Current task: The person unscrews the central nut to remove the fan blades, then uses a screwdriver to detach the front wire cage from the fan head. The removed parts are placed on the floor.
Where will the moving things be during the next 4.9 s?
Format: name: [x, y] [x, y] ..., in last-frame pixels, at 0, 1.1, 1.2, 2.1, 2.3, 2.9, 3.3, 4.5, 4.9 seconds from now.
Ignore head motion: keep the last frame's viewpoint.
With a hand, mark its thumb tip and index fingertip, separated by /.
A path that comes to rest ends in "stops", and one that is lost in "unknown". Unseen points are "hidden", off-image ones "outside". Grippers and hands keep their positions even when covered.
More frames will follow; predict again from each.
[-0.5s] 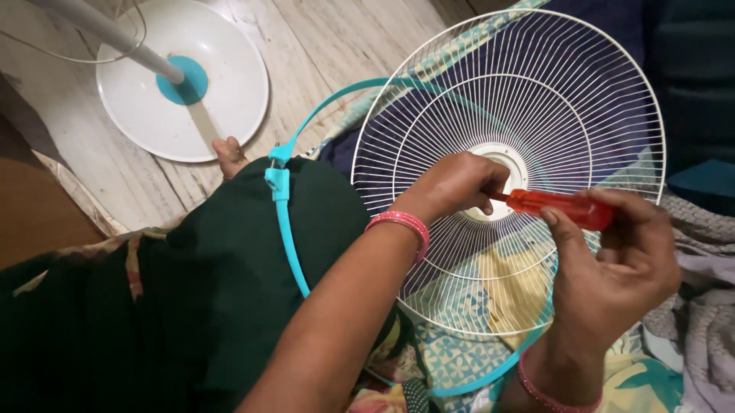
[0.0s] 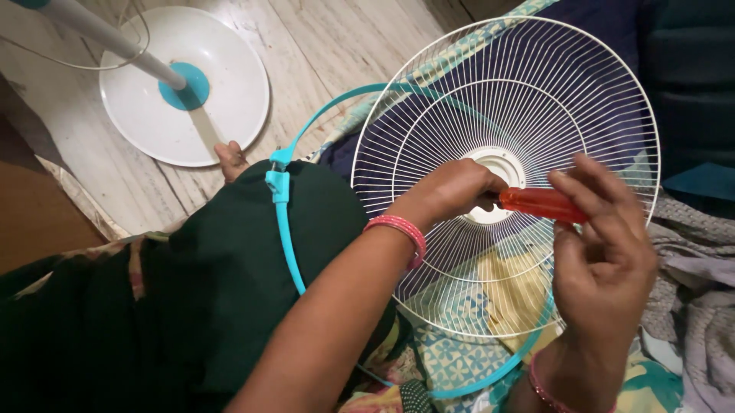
left hand: [491, 203]/[509, 199] [492, 211]/[498, 193] [491, 213]/[494, 193] [496, 208]/[510, 195] [497, 206]/[514, 197] [502, 211]/[518, 198] [501, 214]/[522, 197] [501, 211]/[516, 201] [503, 218]/[517, 200]
right hand: [549, 223]/[558, 175] [537, 220]/[580, 197] [544, 209]/[601, 191] [570, 228]/[585, 196] [585, 218]/[595, 189] [568, 222]/[571, 189] [547, 213]/[589, 196] [586, 237]/[581, 208] [558, 201]/[599, 200]

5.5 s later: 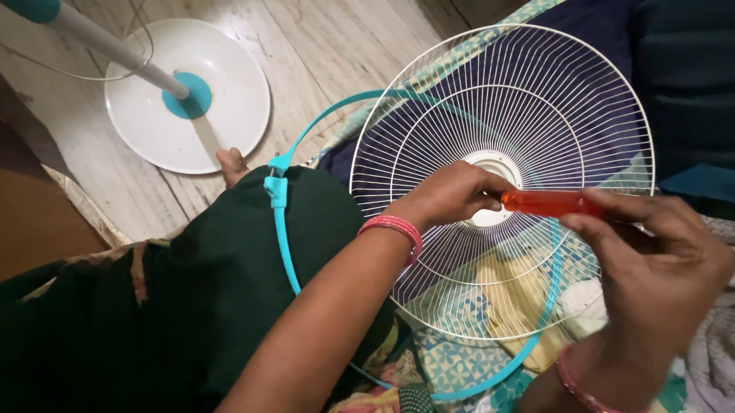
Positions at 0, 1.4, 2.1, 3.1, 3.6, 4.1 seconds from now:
red-handled screwdriver: [544, 203] [587, 194] [578, 186] hidden hidden hidden
left hand: [501, 210]/[518, 195] [577, 216]/[580, 173] [575, 217]/[582, 169] [554, 213]/[564, 181] [559, 209]/[568, 172] [552, 222]/[550, 203]
right hand: [568, 216]/[598, 190] [571, 195]/[599, 171] [578, 198]/[607, 181] [623, 147]/[575, 162] [665, 155]/[597, 171] [595, 179]/[559, 200]

